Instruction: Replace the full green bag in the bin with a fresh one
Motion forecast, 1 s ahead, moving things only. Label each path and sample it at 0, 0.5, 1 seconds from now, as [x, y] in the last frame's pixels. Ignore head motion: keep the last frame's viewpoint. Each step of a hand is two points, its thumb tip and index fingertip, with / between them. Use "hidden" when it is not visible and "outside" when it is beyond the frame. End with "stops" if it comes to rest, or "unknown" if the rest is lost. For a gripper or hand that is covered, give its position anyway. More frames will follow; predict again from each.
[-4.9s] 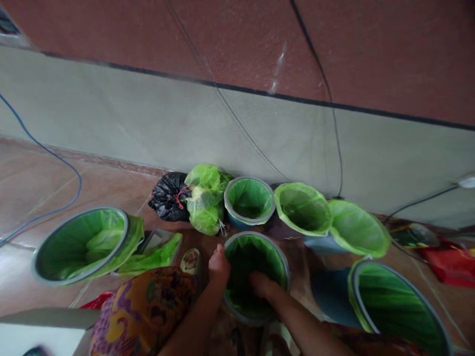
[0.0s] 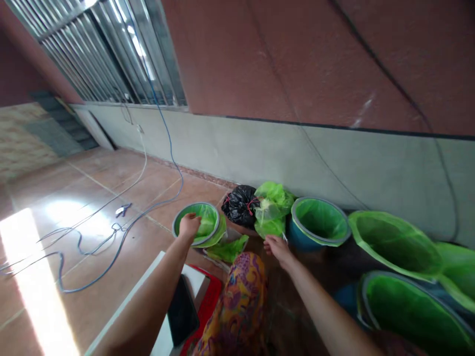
grey-rimmed bin with loose green liner: [199, 224] [197, 225] [201, 201]
left hand: [210, 216]/[206, 212] [179, 234]/[180, 234] unknown
right hand: [265, 238]/[264, 239] [212, 228]/[215, 229] [226, 210]/[227, 213]

